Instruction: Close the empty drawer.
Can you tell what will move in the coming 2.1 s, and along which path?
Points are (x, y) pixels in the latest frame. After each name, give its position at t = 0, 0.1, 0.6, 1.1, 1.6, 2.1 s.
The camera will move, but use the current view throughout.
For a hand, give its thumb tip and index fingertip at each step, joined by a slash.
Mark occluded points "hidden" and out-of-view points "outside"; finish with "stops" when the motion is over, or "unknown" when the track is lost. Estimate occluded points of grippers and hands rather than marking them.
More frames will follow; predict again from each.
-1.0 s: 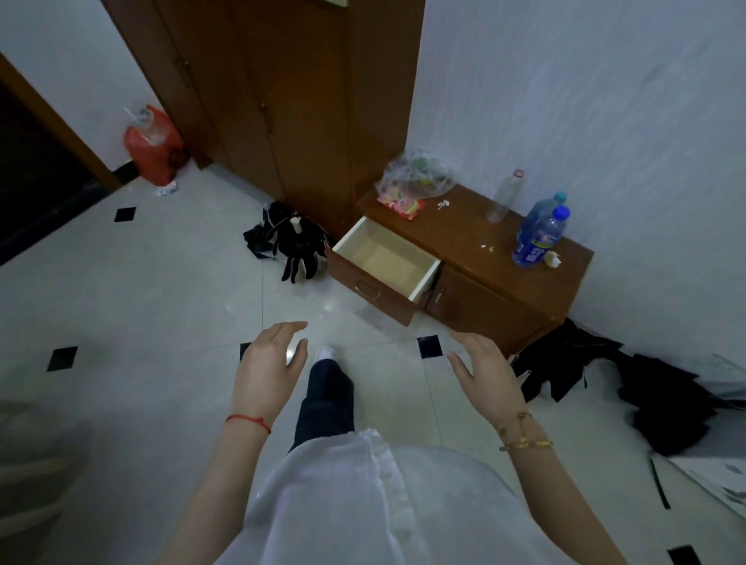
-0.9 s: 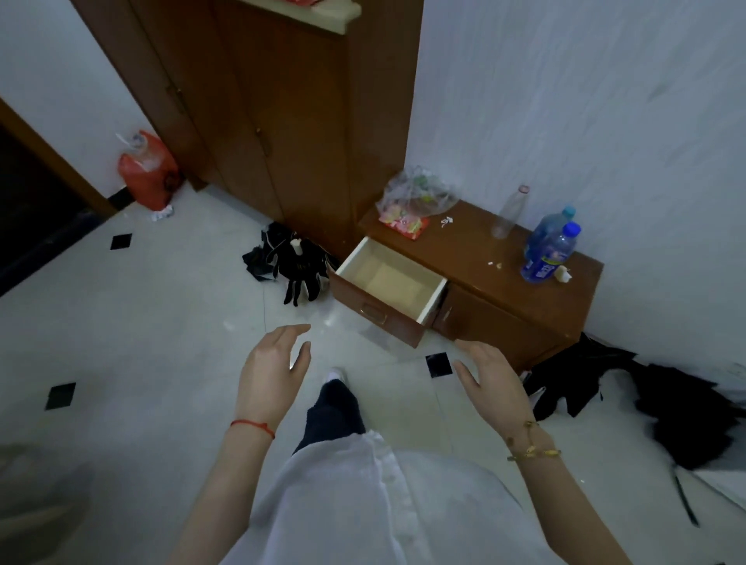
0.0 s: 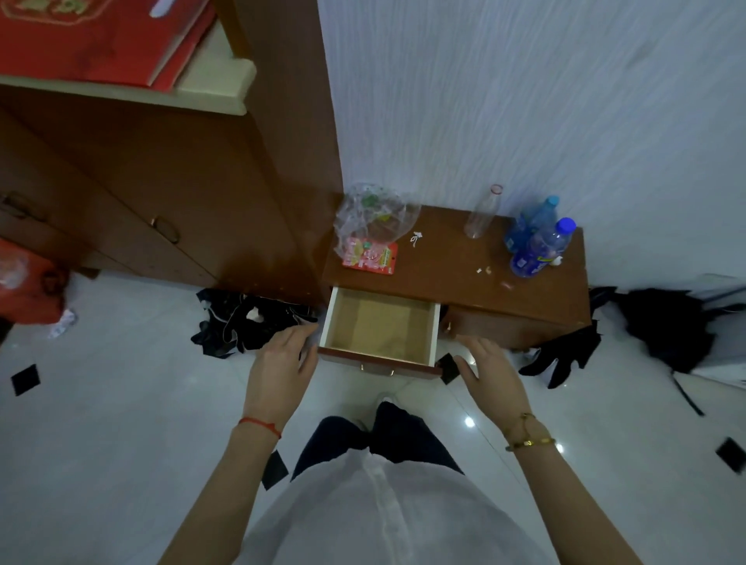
wooden drawer with brass handle: (380, 333) (380, 333) (380, 333) (377, 335) (381, 323) (384, 309)
left hand: (313, 346)/(316, 327) (318, 339)/(321, 321) (341, 348)/(339, 340) (345, 359)/(340, 346) (348, 338)/(346, 322) (351, 310)/(346, 293)
right hand: (457, 357)/(457, 340) (456, 349)/(455, 333) (417, 358)/(420, 346) (405, 369)/(415, 358) (410, 347)/(420, 336) (413, 319)/(428, 306)

